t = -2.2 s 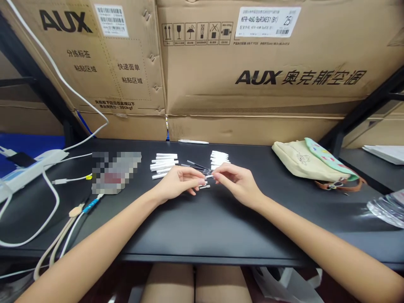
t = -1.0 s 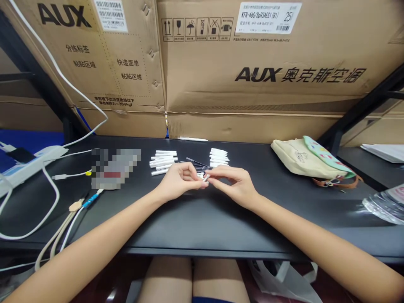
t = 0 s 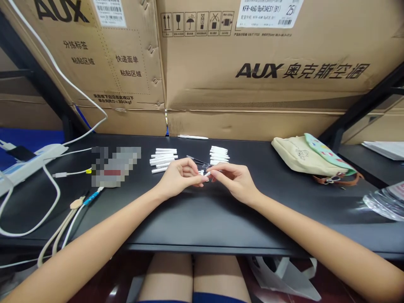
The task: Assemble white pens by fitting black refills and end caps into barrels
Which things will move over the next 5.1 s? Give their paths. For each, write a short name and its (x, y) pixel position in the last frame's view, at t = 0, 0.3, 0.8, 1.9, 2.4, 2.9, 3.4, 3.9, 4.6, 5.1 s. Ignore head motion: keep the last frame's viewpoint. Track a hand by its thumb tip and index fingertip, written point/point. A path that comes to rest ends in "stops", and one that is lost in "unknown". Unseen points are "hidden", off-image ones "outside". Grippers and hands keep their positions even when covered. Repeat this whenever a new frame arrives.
white pen barrel: (160, 170) (160, 170) (160, 170) hidden hidden (172, 166) (180, 168) (166, 163) (176, 178) (185, 185)
small white end cap plunger: (207, 174) (206, 174) (207, 174) (215, 168) (214, 168) (215, 166) (186, 202) (191, 193) (197, 180) (198, 182)
small clear plastic sleeve: hidden hidden hidden hidden hidden (181, 189) (176, 200) (184, 190) (194, 188) hidden
left hand: (209, 181)/(196, 176) (209, 179)/(195, 175) (211, 179)/(197, 176) (171, 170)/(169, 171) (171, 171)/(169, 172) (180, 167)/(178, 166) (183, 168)/(181, 169) (168, 167)/(167, 167) (182, 181)/(180, 184) (184, 186)/(187, 191)
right hand: (212, 174)/(208, 175) (212, 174)/(206, 175) (210, 180)/(204, 174) (217, 166)/(214, 164) (217, 165)/(214, 163) (218, 164)/(214, 162) (193, 207)/(188, 209) (189, 192)/(187, 197) (202, 184)/(199, 185) (201, 185)/(199, 188)

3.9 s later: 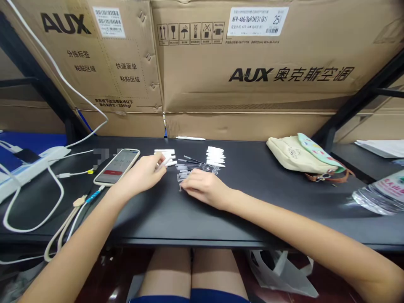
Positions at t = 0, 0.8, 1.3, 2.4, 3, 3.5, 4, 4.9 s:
white pen barrel: (163, 163) (173, 177) (181, 184) (189, 156) (202, 173) (198, 176) (200, 172) (199, 173)
small white end cap plunger: (187, 190) (193, 179) (193, 180) (212, 152) (206, 160) (208, 160) (199, 188) (198, 191)
small clear plastic sleeve: (181, 189) (190, 186) hidden hidden hidden hidden hidden hidden
left hand: (166, 167)/(164, 167) (179, 180)/(177, 183) (181, 184)/(183, 189) (200, 159)/(198, 163) (204, 166)/(203, 173) (209, 167)/(207, 176) (206, 163)/(206, 162) (204, 161)/(206, 160)
right hand: (185, 189)/(183, 194) (197, 183)/(195, 183) (196, 183)/(194, 186) (215, 153)/(213, 151) (211, 158)/(207, 155) (213, 157)/(210, 154) (199, 190)/(195, 157) (201, 194)/(196, 152)

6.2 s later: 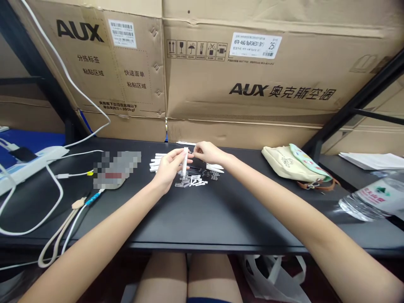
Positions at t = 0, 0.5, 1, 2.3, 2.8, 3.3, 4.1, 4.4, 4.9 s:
white pen barrel: (185, 162) (192, 169) (200, 180) (198, 178) (199, 182) (200, 187) (199, 185) (197, 183) (197, 183)
small white end cap plunger: (184, 178) (189, 184) (192, 192) (192, 192) (192, 197) (192, 202) (192, 200) stops
black pen refill: hidden (217, 161) (227, 157) (208, 157) (209, 162) (213, 168) (211, 165) (208, 162) (208, 160)
white tapered pen tip section: (218, 154) (218, 154) (218, 154) (218, 154) (218, 154) hidden hidden hidden (216, 145)
left hand: (189, 152)/(190, 152) (200, 160)/(198, 161) (211, 173)/(208, 173) (209, 170)/(202, 169) (211, 174)/(207, 167) (212, 179)/(212, 173) (210, 176)/(210, 170) (207, 172)/(206, 166) (207, 173)/(206, 166)
right hand: (194, 155)/(196, 158) (217, 160)/(216, 156) (228, 152)/(223, 158) (221, 181)/(217, 183) (223, 187)/(217, 187) (220, 159)/(221, 158) (223, 153)/(220, 152) (217, 150)/(219, 150) (217, 147)/(220, 147)

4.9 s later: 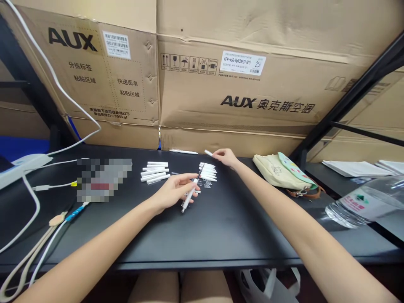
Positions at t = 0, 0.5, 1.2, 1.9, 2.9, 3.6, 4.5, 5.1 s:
white pen barrel: (190, 194) (195, 199) (196, 201) (190, 190) (191, 187) (190, 187) (185, 177) (182, 170)
black pen refill: (201, 171) (207, 177) (207, 182) hidden hidden hidden hidden hidden
white tapered pen tip section: (210, 154) (219, 164) (218, 168) (208, 174) (208, 183) (206, 184) (206, 176) (195, 185)
left hand: (201, 184)/(200, 177) (205, 190)/(204, 183) (206, 193)/(207, 186) (202, 187)/(201, 184) (200, 189)/(200, 186) (200, 188)/(201, 187) (193, 175)/(188, 173) (180, 163)/(172, 161)
right hand: (210, 156)/(214, 156) (218, 157)/(219, 163) (217, 159)/(220, 167) (208, 174)/(207, 173) (211, 178)/(212, 186) (210, 180)/(215, 189) (210, 177)/(209, 179) (196, 191)/(194, 194)

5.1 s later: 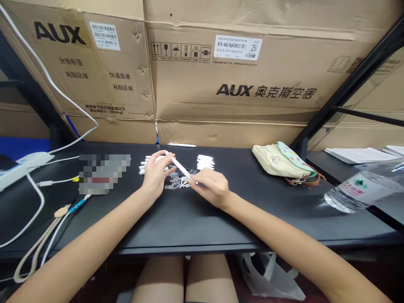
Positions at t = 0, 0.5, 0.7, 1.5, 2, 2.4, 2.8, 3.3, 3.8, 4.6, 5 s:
white pen barrel: (175, 162) (180, 148) (179, 150) (176, 146) stops
white pen barrel: (155, 172) (155, 172) (155, 172) (155, 172) (155, 172) (155, 172) (155, 172) (155, 172) (158, 170) (162, 168) (197, 168)
white tapered pen tip section: (187, 175) (198, 154) (192, 149) stops
small white end cap plunger: hidden hidden hidden (188, 185) (190, 186) (193, 170) (193, 171) (193, 173) (195, 172) (202, 163) (207, 157)
left hand: (174, 155)/(167, 154) (160, 149)/(160, 152) (156, 150)/(158, 153) (170, 188)/(168, 187) (169, 189)/(169, 191) (181, 174)/(181, 173) (190, 175)/(190, 175) (195, 178)/(187, 177) (183, 172)/(178, 170) (163, 170)/(160, 171) (198, 176)/(203, 174)
right hand: (190, 181)/(188, 184) (202, 159)/(201, 159) (195, 149)/(196, 151) (192, 188)/(193, 188) (193, 189)/(194, 192) (196, 173)/(197, 175) (197, 173)/(195, 175) (196, 176)/(194, 173) (197, 173)/(198, 169) (202, 166)/(203, 163) (209, 157)/(209, 155)

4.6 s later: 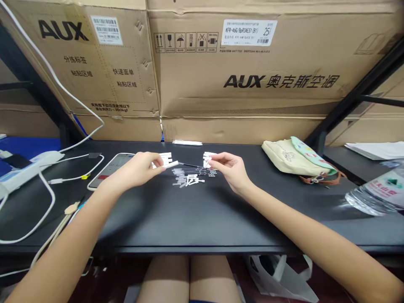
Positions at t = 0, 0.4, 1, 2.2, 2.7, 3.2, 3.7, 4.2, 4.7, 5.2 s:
white pen barrel: (167, 166) (204, 166) (199, 164) (204, 178) (187, 160) (180, 158) (196, 174) (199, 179) (198, 178) (194, 171)
small white end cap plunger: (209, 160) (215, 154) (196, 179) (200, 192) (188, 176) (183, 174) (190, 189) (190, 193) (190, 192) (190, 187)
black pen refill: hidden hidden hidden hidden hidden (191, 160) (218, 153) (217, 155) (220, 153) (201, 149)
left hand: (168, 168)/(165, 169) (205, 174)/(210, 172) (204, 168)/(207, 162) (206, 168)/(200, 170) (193, 157)/(188, 155) (187, 153)/(182, 153) (204, 174)/(200, 172) (207, 180)/(205, 180) (206, 179)/(204, 179) (201, 171)/(198, 169)
right hand: (209, 163)/(210, 161) (217, 154)/(216, 152) (201, 188)/(200, 150) (207, 167)/(210, 166) (203, 159)/(201, 160) (192, 160)/(193, 163) (221, 145)/(223, 149) (220, 147)/(218, 154) (220, 147)/(219, 154) (216, 173)/(214, 173)

